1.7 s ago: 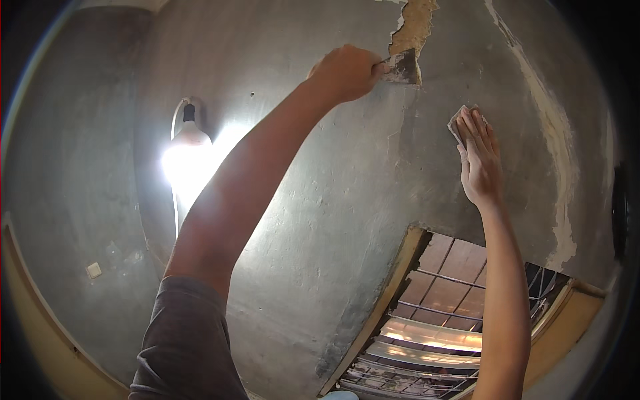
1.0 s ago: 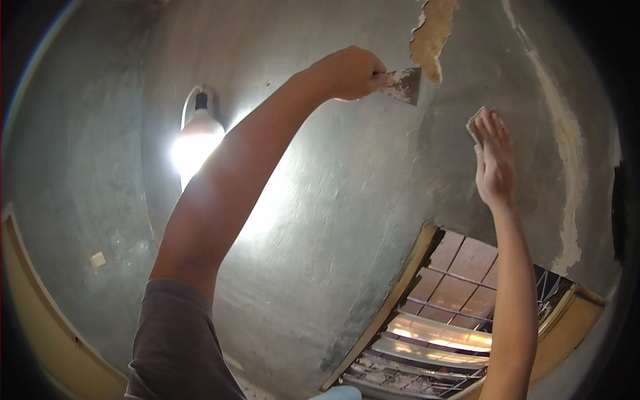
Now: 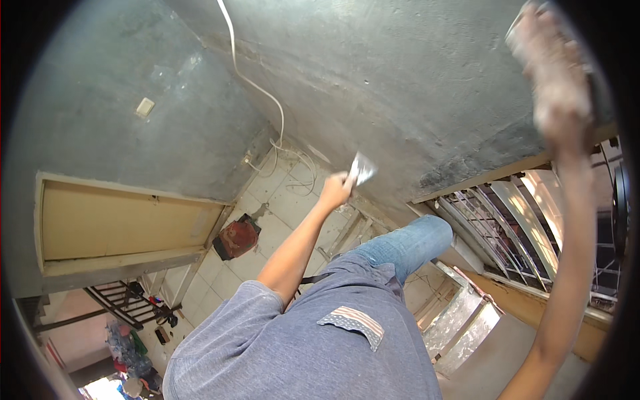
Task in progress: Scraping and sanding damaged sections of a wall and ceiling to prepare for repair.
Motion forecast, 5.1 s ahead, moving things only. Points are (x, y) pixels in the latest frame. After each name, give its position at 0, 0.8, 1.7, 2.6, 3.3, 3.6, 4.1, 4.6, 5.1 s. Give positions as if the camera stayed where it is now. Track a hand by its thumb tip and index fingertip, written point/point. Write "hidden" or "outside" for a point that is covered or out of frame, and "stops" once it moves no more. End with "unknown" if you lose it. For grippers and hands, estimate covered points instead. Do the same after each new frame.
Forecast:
metal putty knife with wooden handle: (355, 174) (310, 224) (482, 247) (478, 253) (478, 256) (477, 257) (478, 260) (475, 267) (476, 272)
folded piece of sandpaper: (524, 30) (517, 241) (505, 325) (504, 319) (503, 327) (503, 327) (504, 330) (501, 332) (502, 337)
left hand: (354, 176)/(351, 190) (315, 229)/(311, 232) (473, 258)/(477, 252) (472, 259)/(469, 261) (473, 261)/(470, 263) (471, 262)/(469, 264) (472, 266)/(469, 267) (468, 276)/(465, 278) (469, 281)/(468, 285)
right hand: (551, 66)/(530, 23) (514, 256)/(522, 239) (495, 328)/(497, 329) (495, 319)/(500, 323) (497, 327)/(497, 329) (496, 327)/(495, 329) (501, 329)/(496, 330) (495, 334)/(494, 335) (496, 341)/(495, 342)

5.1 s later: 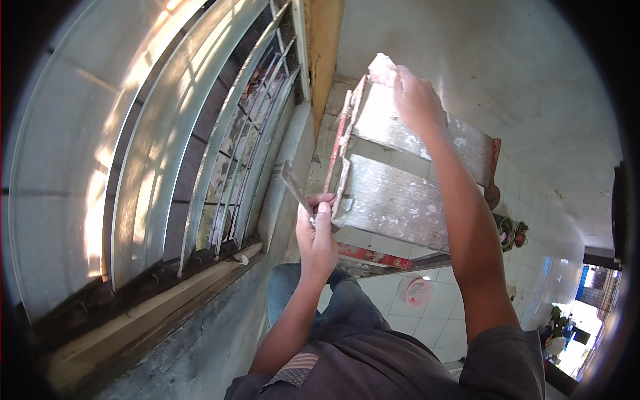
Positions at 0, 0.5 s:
metal putty knife with wooden handle: (301, 197) (317, 172)
folded piece of sandpaper: (383, 70) (394, 40)
left hand: (322, 206)/(328, 197) (332, 187)/(336, 181)
right hand: (396, 79)/(395, 77) (400, 44)/(395, 39)

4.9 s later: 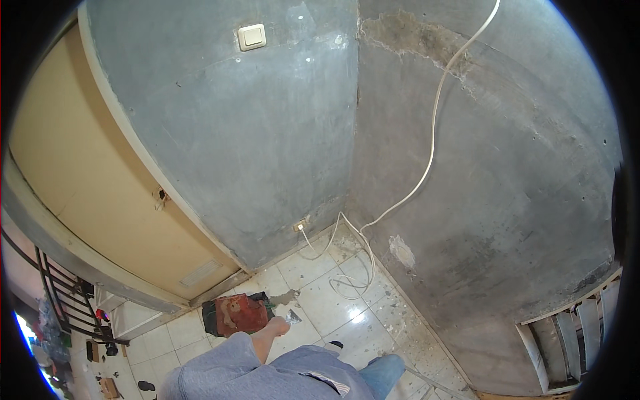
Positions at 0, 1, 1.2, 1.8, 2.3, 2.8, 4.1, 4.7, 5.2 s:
metal putty knife with wooden handle: (290, 319) (304, 266) (280, 231) (222, 149) (242, 116) (276, 98) (275, 92) (271, 94) (282, 91)
folded piece of sandpaper: hidden (420, 349) (420, 329) (378, 269) (367, 217) (361, 142) (325, 52) (330, 55) (334, 82)
left hand: (287, 327)/(281, 330) (301, 277)/(297, 276) (280, 242)/(275, 235) (219, 165)/(213, 147) (239, 131)/(233, 115) (274, 108)/(269, 94) (270, 102)/(267, 88) (270, 104)/(265, 92) (277, 101)/(273, 88)

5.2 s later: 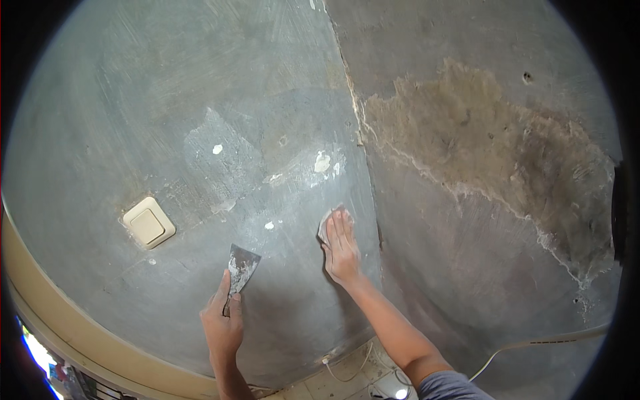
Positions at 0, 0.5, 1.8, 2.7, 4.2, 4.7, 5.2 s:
metal putty knife with wooden handle: (239, 275) (239, 275) (249, 267) (217, 290) (194, 300) stops
folded piece of sandpaper: (331, 225) (324, 234) (298, 241) (272, 204) (214, 227) (217, 100) outside
left hand: (233, 299)/(224, 274) (233, 299)/(225, 274) (243, 289)/(236, 263) (218, 311)/(206, 288) (195, 322)/(185, 302) stops
right hand: (325, 230)/(329, 206) (323, 235)/(326, 212) (303, 236)/(299, 212) (283, 222)/(278, 195) (235, 224)/(207, 215) (235, 123)/(214, 108) outside

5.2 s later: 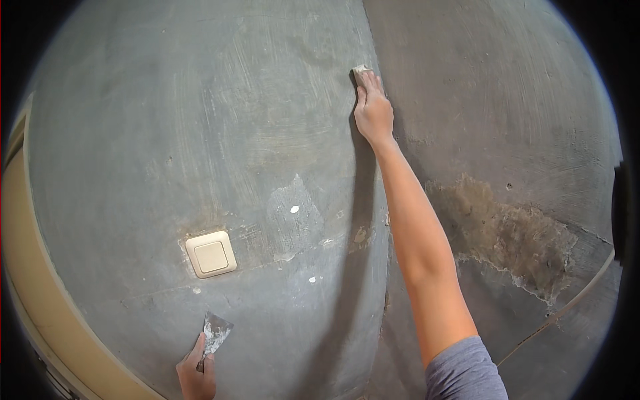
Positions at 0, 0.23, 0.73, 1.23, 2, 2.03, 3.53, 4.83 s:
metal putty knife with wooden handle: (212, 338) (207, 340) (206, 343) (208, 340) (258, 370) (260, 373) outside outside
folded piece of sandpaper: (362, 77) (354, 167) (351, 117) (334, 173) (400, 347) (411, 332) (411, 206) (392, 301)
left hand: (209, 359)/(200, 338) (206, 360)/(196, 338) (202, 362)/(195, 340) (201, 357)/(194, 334) (244, 380)/(239, 360) (249, 383)/(245, 364) outside outside
right hand: (356, 96)/(360, 77) (353, 183)/(357, 162) (347, 139)/(354, 118) (330, 199)/(340, 173) (402, 358)/(401, 352) (413, 347)/(416, 335) (414, 230)/(406, 205) (399, 317)/(394, 300)

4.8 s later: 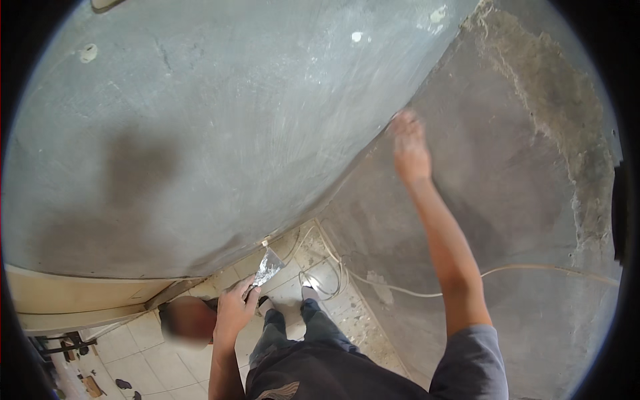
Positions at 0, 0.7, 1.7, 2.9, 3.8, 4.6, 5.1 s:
metal putty knife with wooden handle: (263, 273) (312, 243) (370, 147) (387, 134) (394, 135) (403, 129) (402, 114)
folded piece of sandpaper: (402, 122) (328, 259) (400, 271) (381, 271) stops
left hand: (256, 290)/(253, 278) (309, 256)/(313, 255) (378, 137)/(370, 124) (395, 128)/(393, 121) (402, 121)/(398, 106) (407, 121)/(408, 108) (409, 113)/(405, 101)
right hand: (404, 145)/(405, 121) (340, 260)/(331, 263) (413, 273)/(405, 277) (394, 274)/(390, 274) stops

